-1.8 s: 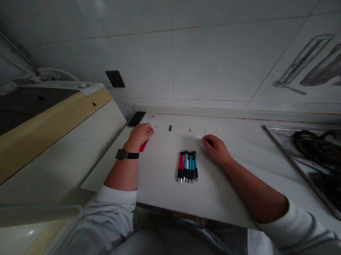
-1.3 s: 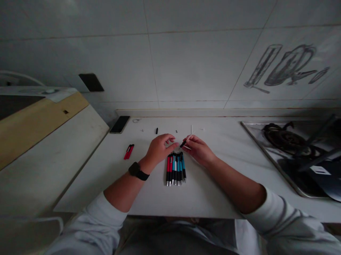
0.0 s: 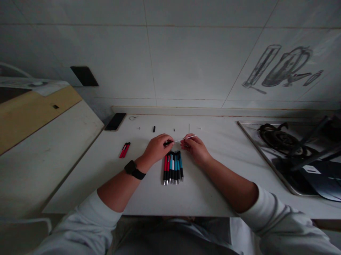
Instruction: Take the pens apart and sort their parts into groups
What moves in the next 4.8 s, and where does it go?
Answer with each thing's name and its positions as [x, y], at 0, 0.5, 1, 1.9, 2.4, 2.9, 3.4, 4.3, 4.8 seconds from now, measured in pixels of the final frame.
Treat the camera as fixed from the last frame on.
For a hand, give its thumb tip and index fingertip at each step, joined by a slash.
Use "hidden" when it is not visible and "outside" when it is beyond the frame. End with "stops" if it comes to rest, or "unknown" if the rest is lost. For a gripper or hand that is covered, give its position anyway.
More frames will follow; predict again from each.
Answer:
white ink refill: [189, 137] [197, 130] [190, 127] [190, 127] [188, 129] [187, 128] [188, 128] [187, 128] [185, 127]
left hand: [172, 144]/[173, 144] [170, 143]/[171, 143] [170, 144]/[171, 144] [170, 144]/[171, 144] [170, 144]/[171, 144] [170, 145]/[171, 144] [170, 145]/[171, 144] [170, 145]/[171, 144] [166, 140]/[168, 140]
right hand: [185, 139]/[186, 139] [197, 128]/[197, 127] [192, 130]/[192, 127] [192, 130]/[191, 127] [189, 131]/[188, 130] [189, 131]/[189, 129] [189, 131]/[188, 129] [188, 131]/[188, 130] [173, 134]/[173, 136]

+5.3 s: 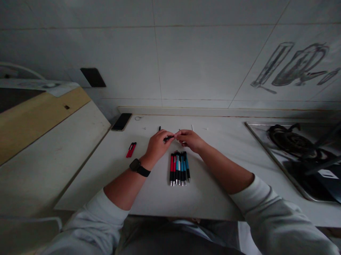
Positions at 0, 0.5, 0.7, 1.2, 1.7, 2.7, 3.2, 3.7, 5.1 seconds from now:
small dark pen connector: [175, 136] [182, 128] [181, 129] [180, 130] [179, 130] [178, 129] [178, 129] hidden [181, 130]
small pen spring: hidden hidden hidden hidden hidden hidden hidden [176, 140] [210, 127]
right hand: [175, 136]/[176, 137] [185, 128]/[183, 128] [183, 128]/[182, 128] [183, 130]/[182, 130] [182, 131]/[181, 130] [179, 131]/[177, 131] [180, 131]/[178, 131] [178, 141]/[178, 139] [211, 127]/[211, 128]

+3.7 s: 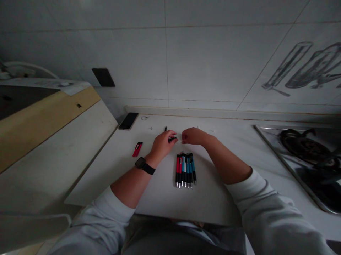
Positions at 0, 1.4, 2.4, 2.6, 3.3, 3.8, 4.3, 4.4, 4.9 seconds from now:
black pen grip section: [172, 139] [174, 141] [174, 142] [174, 142] [174, 142] [174, 142] [175, 142] [178, 142] [179, 143]
small pen spring: [182, 141] [217, 129] [213, 129] [214, 130] stops
left hand: [176, 140]/[176, 135] [178, 143]/[178, 139] [179, 144]/[178, 139] [178, 144]/[178, 139] [178, 144]/[178, 139] [178, 144]/[178, 139] [179, 144]/[179, 139] [180, 145]/[180, 138] [184, 147]/[185, 139]
right hand: [184, 142]/[184, 140] [218, 129]/[218, 130] [218, 132]/[212, 130] [217, 132]/[213, 130] [217, 132]/[216, 131] [217, 133]/[217, 133] [218, 126]/[218, 126] [208, 125]/[209, 127] [185, 143]/[185, 148]

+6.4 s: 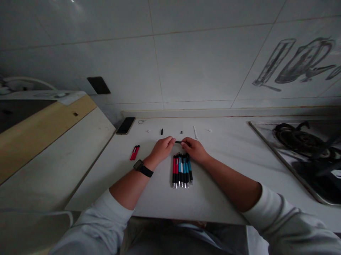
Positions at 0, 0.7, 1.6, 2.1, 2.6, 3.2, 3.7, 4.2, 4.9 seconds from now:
black pen grip section: [179, 142] [180, 142] [178, 144] [180, 143] [181, 145] [162, 131] stops
silver pen tip: [174, 142] [148, 128] [150, 130] stops
left hand: [175, 140]/[172, 146] [150, 129]/[150, 129] [148, 132]/[151, 133] [156, 135]/[159, 128] [180, 152]/[185, 144] [164, 135]/[165, 128] [161, 136]/[163, 130] [160, 136]/[163, 130] [171, 132]/[171, 133]
right hand: [182, 144]/[182, 145] [183, 145]/[182, 143] [182, 146]/[181, 145] [182, 144]/[181, 142] [181, 146]/[182, 136] [181, 145]/[181, 137] [181, 146]/[180, 139] [182, 146]/[180, 139] [189, 148]/[186, 147]

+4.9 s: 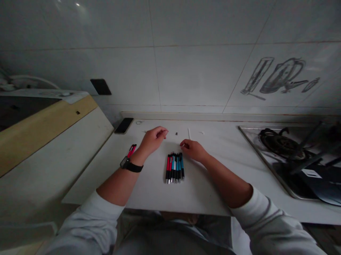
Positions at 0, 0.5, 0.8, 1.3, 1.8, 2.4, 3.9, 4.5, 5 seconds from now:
blue pen with black clip: [182, 166] [184, 166] [186, 169] [190, 169] [176, 148] [174, 141] stops
left hand: [166, 132]/[167, 134] [170, 142]/[170, 144] [171, 145]/[172, 144] [172, 147]/[174, 146] [174, 150]/[175, 149] [169, 143]/[169, 141] [170, 145]/[171, 143] [169, 144]/[168, 141] [168, 143]/[168, 140]
right hand: [183, 148]/[180, 147] [184, 156]/[182, 155] [184, 160]/[183, 155] [188, 157]/[187, 153] [179, 150]/[175, 144] [184, 143]/[182, 146] [182, 145]/[181, 149] [183, 144]/[181, 145] [183, 144]/[183, 142]

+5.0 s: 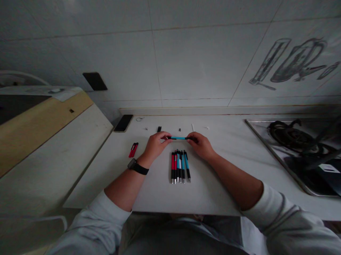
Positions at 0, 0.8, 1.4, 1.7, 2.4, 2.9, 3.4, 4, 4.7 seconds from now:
blue pen with black clip: [178, 138] [178, 139] [178, 140] [178, 140] [178, 140] [170, 136] [169, 140] [148, 147] [139, 151]
left hand: [172, 140]/[171, 137] [171, 141]/[171, 138] [172, 141]/[171, 139] [172, 142]/[172, 139] [172, 141]/[172, 139] [163, 133]/[165, 132] [164, 135]/[166, 135] [147, 140]/[149, 142] [144, 142]/[142, 144]

